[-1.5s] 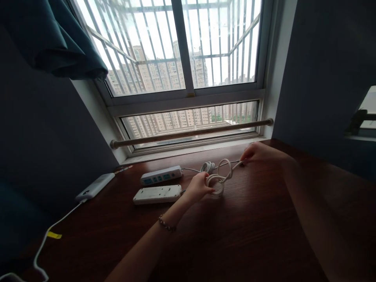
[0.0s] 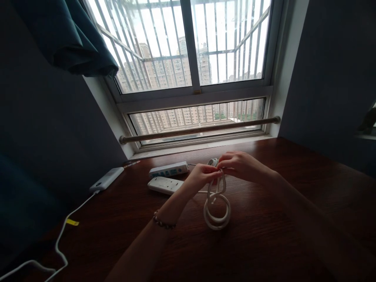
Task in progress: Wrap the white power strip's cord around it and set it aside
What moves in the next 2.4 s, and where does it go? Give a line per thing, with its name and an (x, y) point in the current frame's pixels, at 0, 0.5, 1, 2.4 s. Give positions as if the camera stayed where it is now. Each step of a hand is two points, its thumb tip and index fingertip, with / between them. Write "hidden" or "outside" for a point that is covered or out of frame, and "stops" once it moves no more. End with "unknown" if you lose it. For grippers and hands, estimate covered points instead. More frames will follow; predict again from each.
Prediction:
white power strip with cord: (166, 186) (161, 183) stops
left hand: (225, 174)/(222, 180) (212, 195)/(207, 192) (197, 191)/(205, 195) (214, 188)/(208, 185)
right hand: (221, 174)/(218, 172) (221, 177)/(222, 179) (218, 173)/(216, 173) (239, 161)/(231, 157)

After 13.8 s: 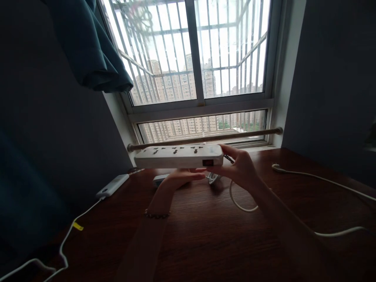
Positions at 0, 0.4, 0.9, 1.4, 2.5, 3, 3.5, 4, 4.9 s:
white power strip with cord: (179, 156) (171, 146) (165, 143) (162, 148) (198, 150) (196, 156) (179, 149) (184, 144) (215, 174)
left hand: (202, 172)/(207, 158) (185, 149)/(190, 142) (169, 145)/(174, 145) unknown
right hand: (208, 169)/(209, 150) (208, 175)/(208, 158) (231, 169)/(237, 177) (232, 146)/(236, 141) (219, 160)/(218, 138) (215, 164)/(211, 143) (224, 162)/(226, 153) (209, 173)/(213, 178) (218, 162)/(221, 163)

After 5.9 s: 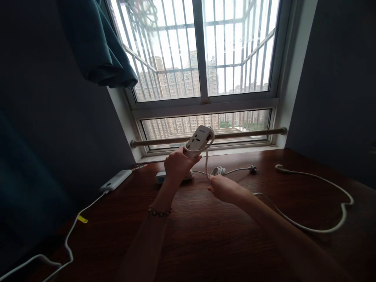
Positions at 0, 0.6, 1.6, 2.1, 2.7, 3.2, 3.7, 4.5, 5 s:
white power strip with cord: (196, 143) (211, 162) (222, 159) (214, 151) (212, 151) (212, 148) (199, 144) (227, 184) (243, 200)
left hand: (200, 157)/(189, 153) (206, 166)/(203, 162) (216, 179)/(212, 148) (214, 165)/(203, 152) (214, 167)/(205, 145) (212, 163)/(204, 152) (204, 157)/(190, 152) (219, 183)/(218, 171) (230, 203)/(236, 173)

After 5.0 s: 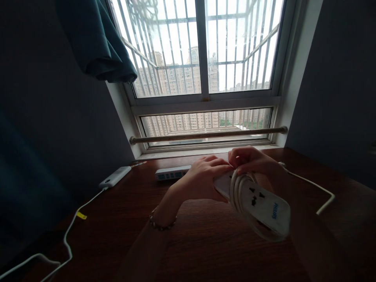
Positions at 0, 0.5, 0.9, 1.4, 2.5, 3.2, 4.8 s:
white power strip with cord: (244, 197) (226, 151) (189, 141) (219, 172) (228, 148) (218, 154) (198, 130)
left hand: (231, 201)/(237, 171) (222, 167)/(214, 143) (194, 147)/(179, 137) (217, 179)/(216, 162) (226, 160)/(218, 147) (218, 162)/(206, 149) unknown

